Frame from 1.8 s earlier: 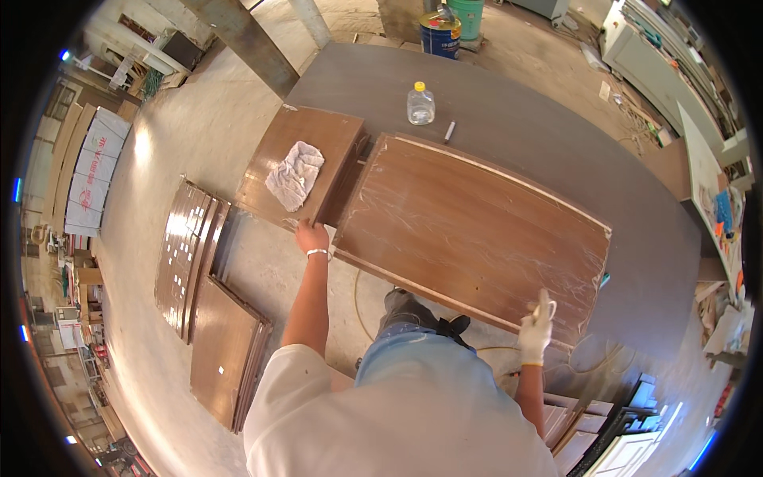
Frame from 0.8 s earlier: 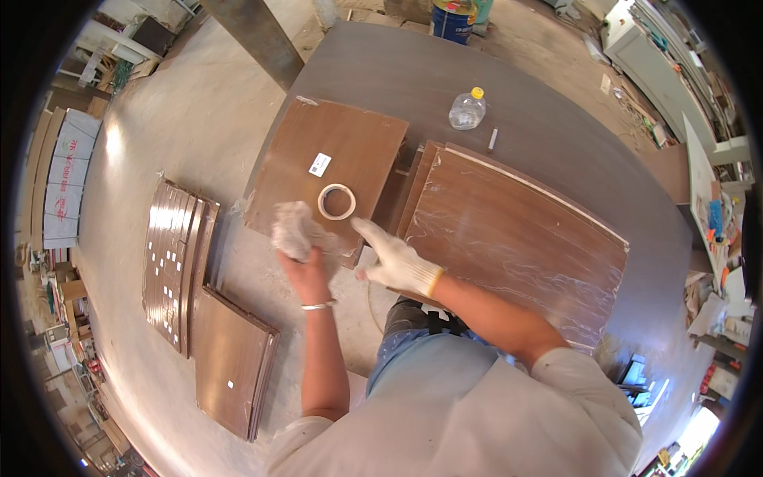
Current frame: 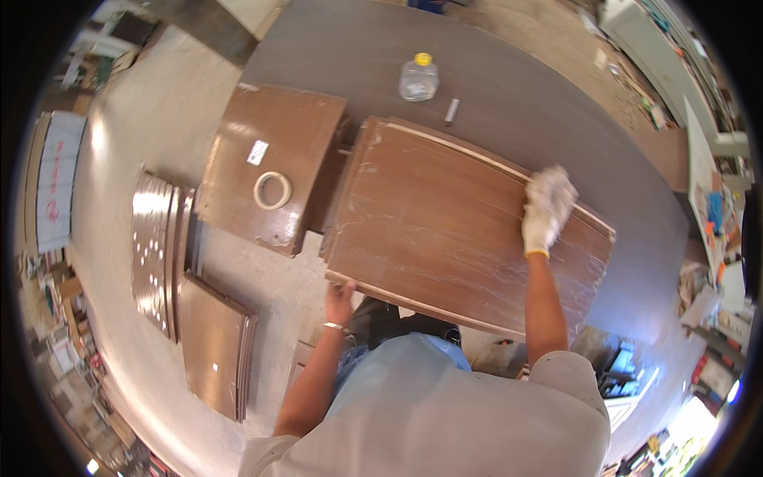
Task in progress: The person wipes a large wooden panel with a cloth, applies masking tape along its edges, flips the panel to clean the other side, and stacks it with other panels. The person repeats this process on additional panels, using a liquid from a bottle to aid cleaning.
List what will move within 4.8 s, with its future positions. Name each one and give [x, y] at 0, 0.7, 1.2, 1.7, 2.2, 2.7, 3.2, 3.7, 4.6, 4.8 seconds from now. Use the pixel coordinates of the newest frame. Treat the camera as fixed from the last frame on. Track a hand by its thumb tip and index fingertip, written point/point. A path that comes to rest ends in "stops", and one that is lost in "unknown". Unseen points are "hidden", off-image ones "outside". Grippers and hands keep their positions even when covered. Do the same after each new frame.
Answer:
white cleaning cloth: [552, 191] [364, 188] [347, 258] [543, 233] [414, 310] [475, 288] [530, 311] [575, 352] [536, 381] [548, 329]
left hand: [351, 281]/[341, 274] [369, 305]/[372, 299] [339, 280]/[342, 275] [323, 283]/[317, 275] [391, 209]/[399, 187] [470, 224]/[484, 203] [473, 226]/[491, 201] [469, 225]/[485, 197] [492, 376]/[490, 371] [588, 306]/[585, 300]
right hand: [540, 199]/[541, 194] [373, 213]/[364, 202] [371, 268]/[361, 260] [535, 266]/[533, 259] [420, 326]/[414, 318] [463, 312]/[472, 305] [516, 325]/[530, 313] [560, 340]/[564, 335] [527, 384]/[530, 380] [531, 330]/[535, 323]

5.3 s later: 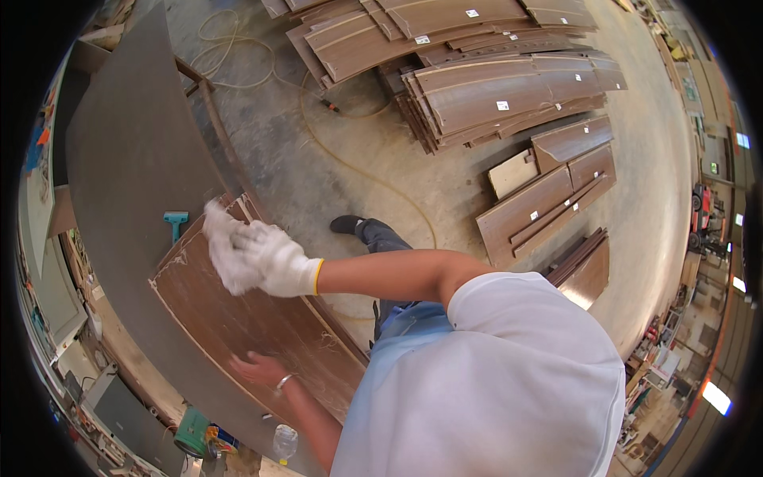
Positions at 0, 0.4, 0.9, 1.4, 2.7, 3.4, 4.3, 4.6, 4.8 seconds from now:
white cleaning cloth: [230, 248] [204, 230] [214, 346] [161, 268] [199, 216] [317, 429] [362, 376] [393, 386] [376, 372]
left hand: [247, 352]/[232, 354] [281, 355]/[260, 363] [288, 348]/[264, 358] unknown
right hand: [259, 273]/[240, 252] [217, 262]/[195, 245] [214, 337]/[205, 335] [183, 293]/[178, 284] [208, 237]/[189, 234] [333, 420]/[327, 429] [357, 364]/[359, 378] [398, 373]/[390, 384] [388, 351]/[384, 362]

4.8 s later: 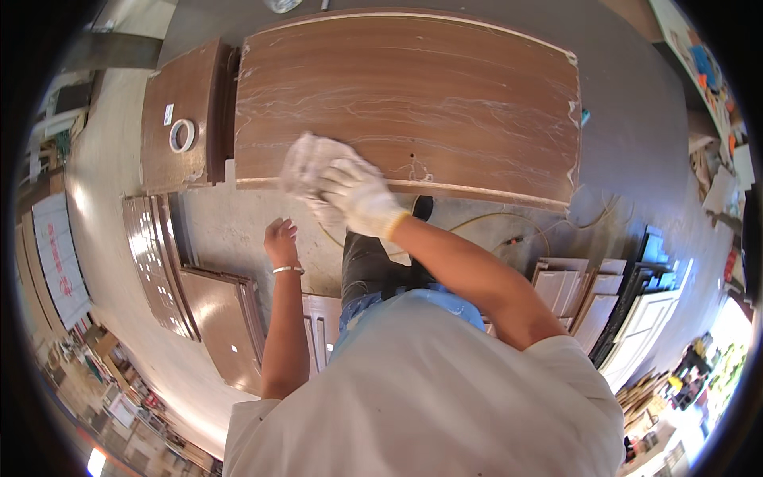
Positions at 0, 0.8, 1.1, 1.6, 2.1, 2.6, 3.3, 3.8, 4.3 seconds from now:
white cleaning cloth: [318, 173] [429, 180] [593, 260] [590, 219] [579, 196] [491, 144] [232, 96] [193, 93] [193, 93]
left hand: [285, 226]/[283, 217] [354, 201]/[356, 160] [335, 203]/[335, 159] [344, 205]/[341, 159] [342, 211]/[350, 175] [330, 182]/[335, 160] [210, 92]/[206, 83] [241, 139]/[229, 132] [235, 151]/[229, 153]
right hand: [343, 206]/[328, 190] [457, 210]/[459, 186] [606, 247]/[614, 243] [596, 234]/[596, 226] [575, 221]/[571, 223] [492, 148]/[487, 147] [304, 99]/[304, 102] [541, 204]/[545, 197] [578, 195]/[577, 185]

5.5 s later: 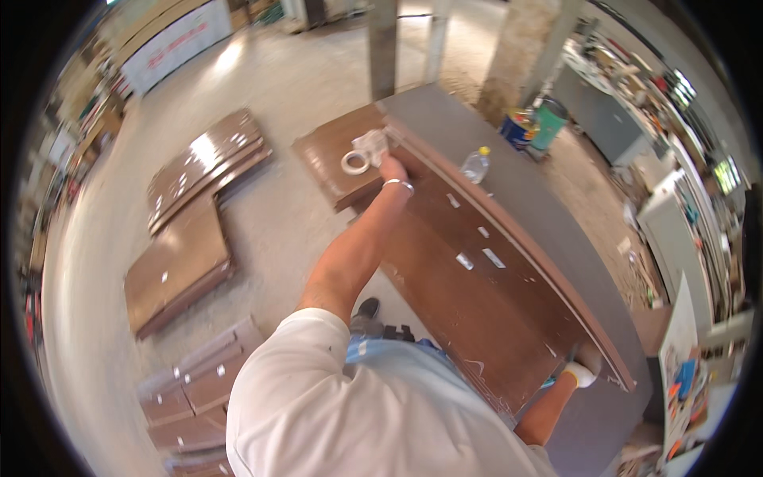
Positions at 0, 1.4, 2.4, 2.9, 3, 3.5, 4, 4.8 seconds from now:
large brown wooden panel: [507, 244] [175, 258] [143, 289] [136, 304] [137, 304] [142, 304] [147, 302] [131, 297]
left hand: [378, 147]/[392, 149] [153, 372]/[162, 379] [144, 364]/[155, 372] [148, 370]/[158, 375] [149, 371]/[159, 376] [153, 365]/[161, 365] [156, 350]/[163, 354] [162, 355]/[172, 363]
right hand: [582, 349]/[587, 347] [210, 133]/[211, 135] [159, 204]/[157, 213] [151, 262]/[154, 263] [153, 265]/[156, 265] [154, 264]/[156, 262] [152, 268]/[154, 264] [173, 299]/[180, 291]

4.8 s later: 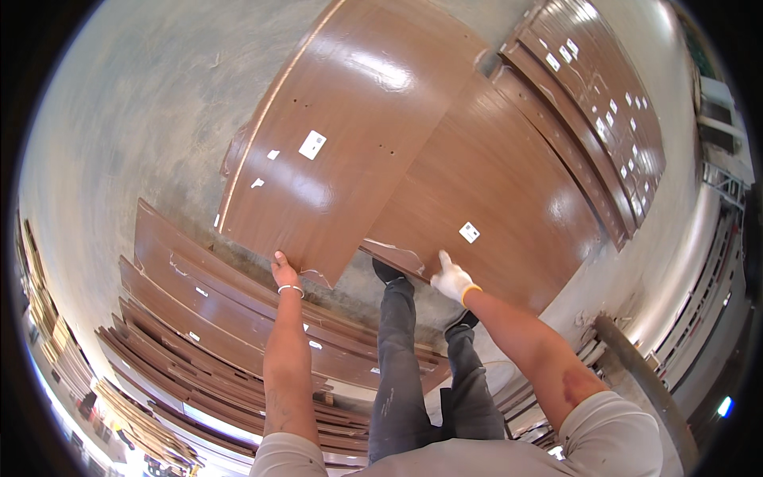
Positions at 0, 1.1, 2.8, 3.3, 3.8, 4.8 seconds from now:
large brown wooden panel: [340, 131] [372, 132] stops
left hand: [274, 247]/[277, 256] [382, 346]/[374, 341] [518, 347]/[516, 341] [541, 347]/[540, 341] [539, 424]/[538, 420] [570, 421]/[577, 418]
right hand: [435, 278]/[446, 252] [476, 374]/[473, 357] unknown

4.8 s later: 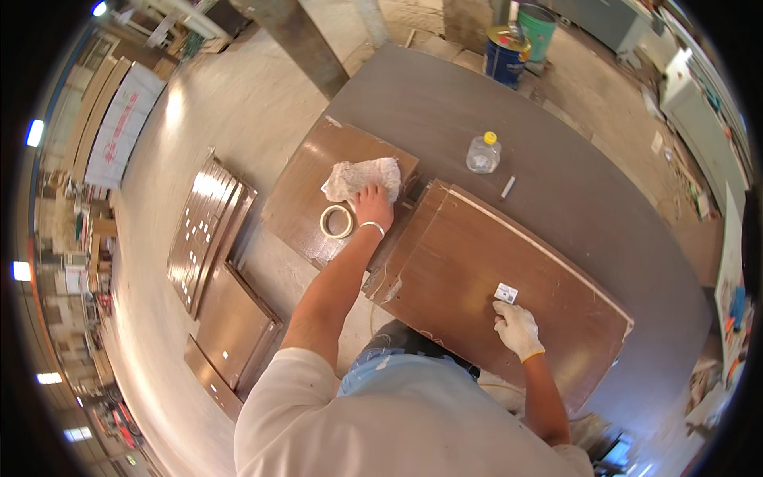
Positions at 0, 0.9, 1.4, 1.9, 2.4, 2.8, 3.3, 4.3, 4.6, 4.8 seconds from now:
white cleaning cloth: [361, 179] [485, 279] [516, 320] [535, 314] [551, 273] [557, 259] [547, 249] [598, 295] [481, 204] [413, 256]
clear plastic bottle with yellow cap: [483, 154] [483, 154] [483, 154] [480, 154] [524, 176] [544, 182] [519, 180] [485, 150] stops
left hand: [389, 201]/[381, 185] [510, 308]/[520, 301] [463, 220]/[468, 219] [479, 163]/[470, 140] [511, 182]/[529, 177] [530, 194]/[547, 194] [507, 190]/[524, 189] [446, 165]/[436, 148] [385, 290]/[389, 281] [371, 311]/[374, 299]
right hand: [497, 320]/[497, 307] [530, 278]/[524, 265] [538, 331]/[541, 314] [540, 330]/[541, 314] [555, 283]/[547, 269] [557, 267]/[549, 255] [548, 255]/[538, 244] [581, 300]/[599, 290] [461, 226]/[466, 200] [407, 285]/[393, 267]

